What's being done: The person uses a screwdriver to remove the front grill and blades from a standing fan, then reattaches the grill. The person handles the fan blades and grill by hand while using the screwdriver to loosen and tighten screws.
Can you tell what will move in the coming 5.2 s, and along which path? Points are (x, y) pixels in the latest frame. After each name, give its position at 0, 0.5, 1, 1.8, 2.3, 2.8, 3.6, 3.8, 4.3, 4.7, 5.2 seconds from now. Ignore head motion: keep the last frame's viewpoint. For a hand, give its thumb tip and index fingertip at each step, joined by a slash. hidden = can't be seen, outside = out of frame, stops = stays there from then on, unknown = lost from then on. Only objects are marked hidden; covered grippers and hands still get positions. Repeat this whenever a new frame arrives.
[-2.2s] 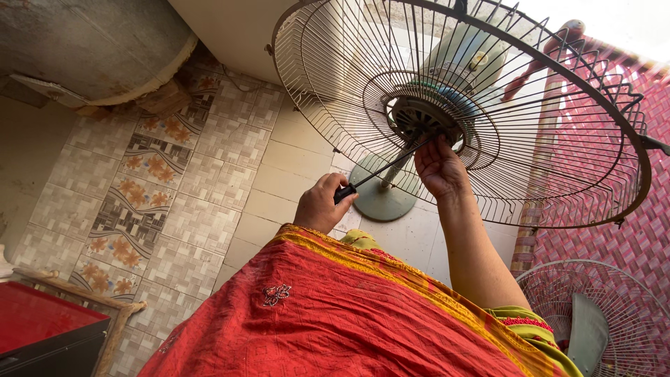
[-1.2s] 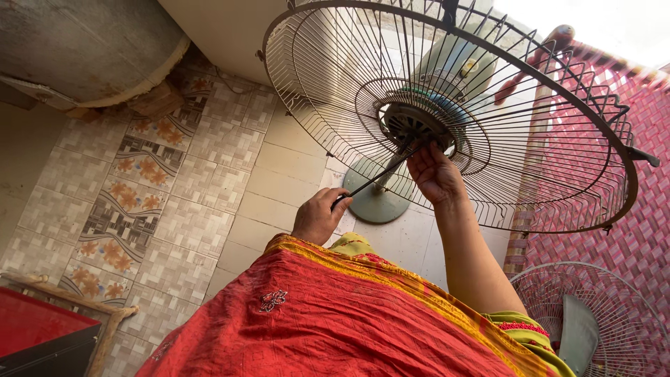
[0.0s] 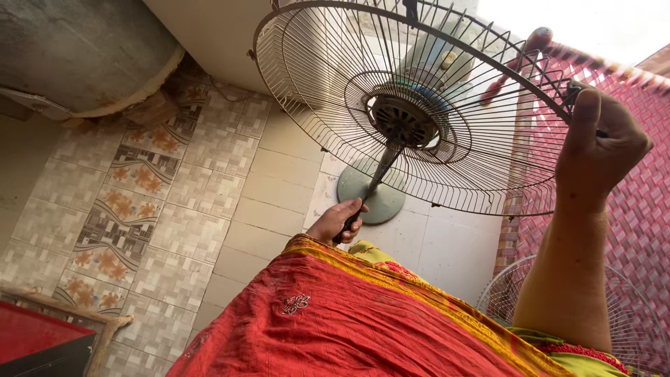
long black-handled screwdriver: (362, 202) (364, 195) (370, 209) (367, 196) (372, 198) (371, 198) (365, 189) (367, 202) (369, 205) (368, 202) (370, 193)
left hand: (359, 203)/(365, 213) (364, 209)/(356, 199) (364, 204)/(375, 212) (369, 210)/(359, 204) (373, 211)/(363, 205) (372, 211)/(363, 206) (362, 196)/(360, 198) (366, 200)/(375, 210) (370, 200)/(376, 205) (368, 196)/(376, 201) (365, 202)/(369, 201)
right hand: (586, 98)/(577, 94) (581, 103)/(572, 96) (578, 103)/(568, 99) (581, 97)/(573, 89) (581, 99)/(573, 92) (580, 97)/(570, 91) (579, 101)/(571, 92) (578, 100)/(571, 92) (581, 104)/(584, 84) (456, 166)/(450, 160) (414, 141)/(410, 138)

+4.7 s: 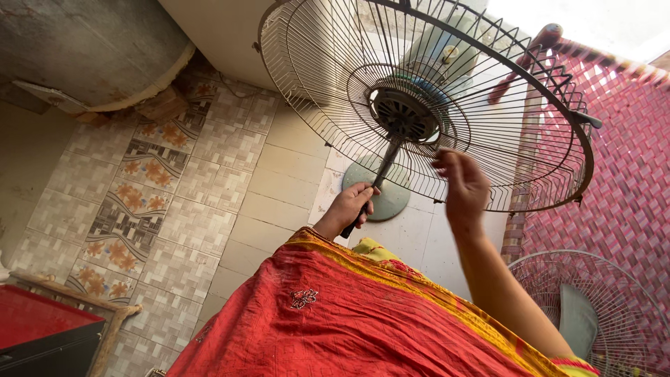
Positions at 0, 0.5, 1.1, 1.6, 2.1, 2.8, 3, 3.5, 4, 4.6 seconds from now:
long black-handled screwdriver: (370, 195) (372, 186) (359, 177) (361, 175) (361, 174) (364, 180) (364, 179) (364, 172) (363, 177) (364, 178)
left hand: (370, 190)/(377, 195) (366, 195)/(371, 194) (354, 189)/(355, 179) (350, 187)/(355, 179) (347, 187)/(342, 192) (346, 187)/(351, 203) (343, 185)/(352, 203) (350, 198)/(342, 184) (351, 188)/(359, 196) (355, 199)/(353, 189)
right hand: (455, 158)/(450, 152) (416, 136)/(413, 133) (420, 133)/(420, 131) stops

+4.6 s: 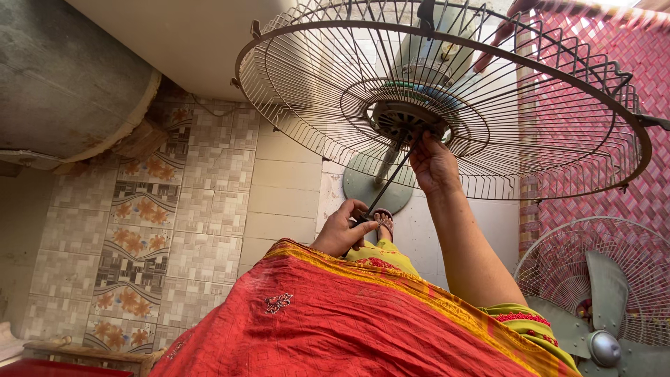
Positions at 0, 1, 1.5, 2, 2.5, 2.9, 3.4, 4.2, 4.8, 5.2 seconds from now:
left hand: (374, 222)/(367, 210) (372, 216)/(374, 195) (372, 215)/(373, 191) (367, 219)/(367, 194) (368, 220)/(374, 203) (371, 217)/(375, 199) (362, 208)/(373, 194) (363, 205)/(375, 220) (370, 214)/(365, 205) (370, 217)/(370, 215)

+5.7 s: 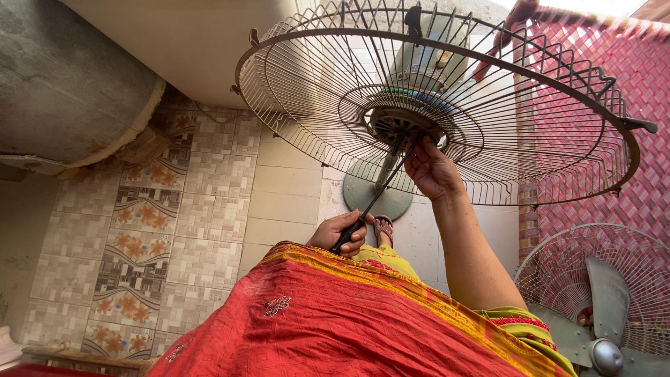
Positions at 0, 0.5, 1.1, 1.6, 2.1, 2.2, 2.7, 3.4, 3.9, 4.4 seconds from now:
left hand: (353, 210)/(370, 221) (371, 221)/(360, 206) (352, 207)/(374, 216) (364, 226)/(357, 201) (359, 216)/(364, 201) (357, 214)/(365, 200) (358, 217)/(365, 200) (358, 218)/(361, 199) (356, 220)/(360, 200) (360, 223)/(360, 208)

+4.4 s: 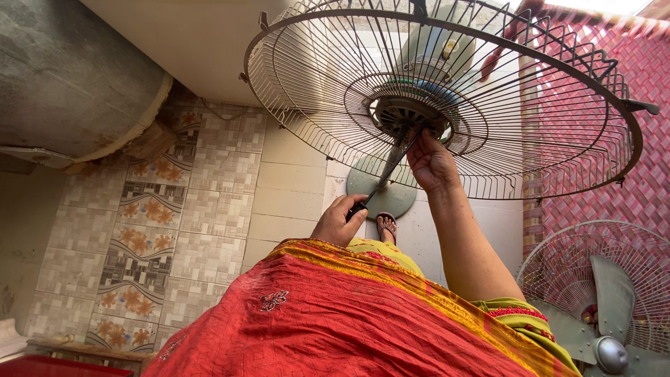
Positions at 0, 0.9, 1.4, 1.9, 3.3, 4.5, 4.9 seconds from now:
long black-handled screwdriver: (376, 190) (394, 191) (393, 193) (400, 184) (394, 182) (388, 197) (385, 195)
left hand: (363, 212)/(363, 198) (389, 220)/(382, 202) (378, 203)/(390, 196) (404, 223)/(384, 193) (390, 214)/(379, 196) (389, 230)/(371, 212) (377, 221)/(372, 213)
right hand: (426, 131)/(423, 129) (426, 128)/(420, 127) (427, 117)/(420, 117) (425, 115)/(419, 115) (425, 113)/(420, 114) (422, 127)/(415, 127) (424, 129)/(416, 129)

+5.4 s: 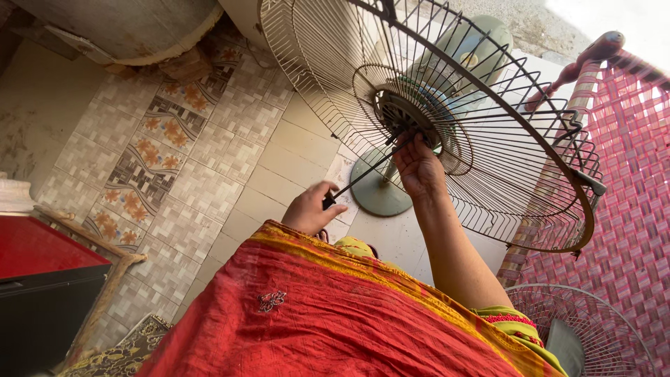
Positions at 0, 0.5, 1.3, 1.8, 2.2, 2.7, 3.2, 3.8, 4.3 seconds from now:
long black-handled screwdriver: (355, 181) (356, 191) (355, 186) (355, 197) (356, 190) (350, 193) (351, 193) (344, 191) (335, 186)
left hand: (341, 205)/(337, 193) (346, 202)/(352, 208) (345, 205)/(342, 199) (344, 198)/(358, 206) (344, 210)/(343, 201) (338, 201)/(347, 203) (334, 200)/(346, 201) (326, 199)/(335, 200) (317, 193)/(327, 196)

